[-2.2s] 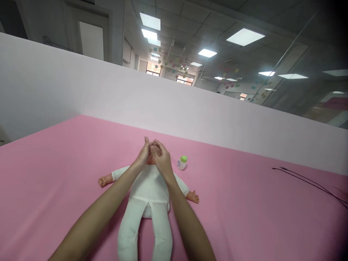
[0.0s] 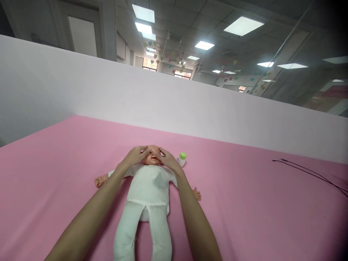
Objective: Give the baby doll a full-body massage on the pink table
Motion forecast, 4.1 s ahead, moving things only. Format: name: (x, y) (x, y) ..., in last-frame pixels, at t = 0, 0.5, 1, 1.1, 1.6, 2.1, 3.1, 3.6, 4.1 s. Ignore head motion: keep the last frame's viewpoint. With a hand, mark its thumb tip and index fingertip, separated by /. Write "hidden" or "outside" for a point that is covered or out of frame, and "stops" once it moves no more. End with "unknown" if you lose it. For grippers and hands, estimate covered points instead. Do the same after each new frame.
left hand: (151, 150)/(146, 157) (148, 162)/(152, 153) stops
right hand: (155, 153)/(154, 150) (156, 162)/(154, 149) (155, 162)/(155, 151) (153, 164)/(155, 151) (158, 153)/(158, 148) (165, 170)/(165, 171) (187, 167)/(187, 167) (170, 183)/(159, 179) (179, 170)/(175, 171)

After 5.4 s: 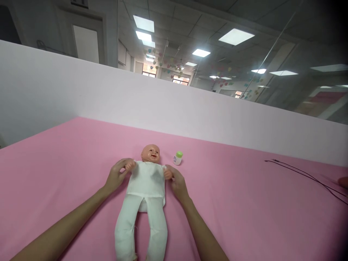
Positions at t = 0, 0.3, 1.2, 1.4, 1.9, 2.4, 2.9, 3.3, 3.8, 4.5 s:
left hand: (130, 167)/(133, 163) (131, 170)/(136, 166) (134, 173)/(140, 170) (126, 162)/(125, 161) (131, 169)/(133, 163) (123, 159)/(122, 160) (130, 170)/(139, 169) (123, 159)/(123, 162) (132, 171)/(139, 168) (116, 160)/(111, 160)
right hand: (168, 174)/(165, 167) (166, 174)/(163, 168) (162, 177)/(160, 173) (176, 167)/(178, 166) (166, 176)/(162, 173) (177, 167)/(179, 165) (166, 178)/(159, 173) (174, 167)/(176, 166) (166, 177)/(162, 171) (187, 170)/(189, 172)

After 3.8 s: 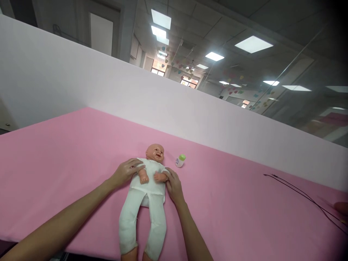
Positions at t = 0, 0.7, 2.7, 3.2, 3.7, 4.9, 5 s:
left hand: (137, 167)/(143, 166) (122, 155)/(117, 153) unknown
right hand: (168, 177)/(164, 171) (187, 173)/(189, 176) (155, 167)/(162, 151) (165, 171)/(167, 168) (163, 171)/(162, 169) (171, 169)/(173, 167) (168, 168)/(168, 169)

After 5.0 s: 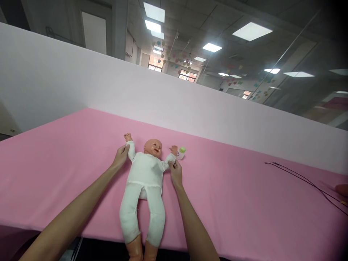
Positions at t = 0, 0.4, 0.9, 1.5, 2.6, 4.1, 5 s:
left hand: (130, 144)/(129, 152) (136, 149)/(132, 158) (131, 166)/(130, 167) (137, 152)/(136, 157) (136, 155)/(137, 152) (131, 166)/(134, 166) (131, 165)/(133, 165)
right hand: (169, 160)/(170, 161) (165, 159)/(164, 163) (168, 172)/(168, 172) (165, 161)/(166, 166) (167, 164)/(165, 164) (168, 168)/(168, 169) (166, 170)/(167, 169)

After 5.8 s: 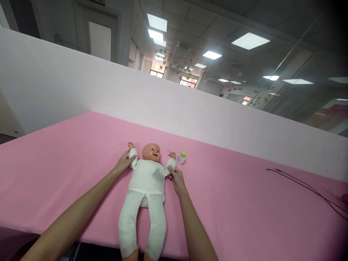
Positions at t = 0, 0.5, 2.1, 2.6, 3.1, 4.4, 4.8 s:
left hand: (138, 155)/(133, 154) (117, 152)/(112, 146) (178, 143)/(186, 151) (178, 147)/(189, 150) (165, 155)/(180, 160) (160, 178)/(156, 164) (146, 173)/(139, 162)
right hand: (169, 166)/(169, 171) (184, 167)/(190, 166) (182, 161)/(182, 151) (175, 154)/(176, 146) (159, 157)/(159, 148) (152, 174)/(151, 164) (159, 172)/(165, 166)

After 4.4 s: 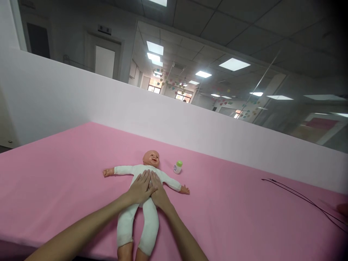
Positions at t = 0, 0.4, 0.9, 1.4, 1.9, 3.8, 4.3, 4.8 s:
left hand: (157, 187)/(152, 173) (143, 182)/(136, 171) (147, 176)/(141, 166) (154, 178)/(151, 169) (147, 189)/(142, 177) unknown
right hand: (149, 183)/(148, 173) (156, 181)/(161, 176) (153, 174)/(158, 169) (150, 179)/(152, 171) (152, 188)/(156, 179) (186, 175)/(185, 178) (161, 170)/(161, 175) (180, 170)/(178, 173)

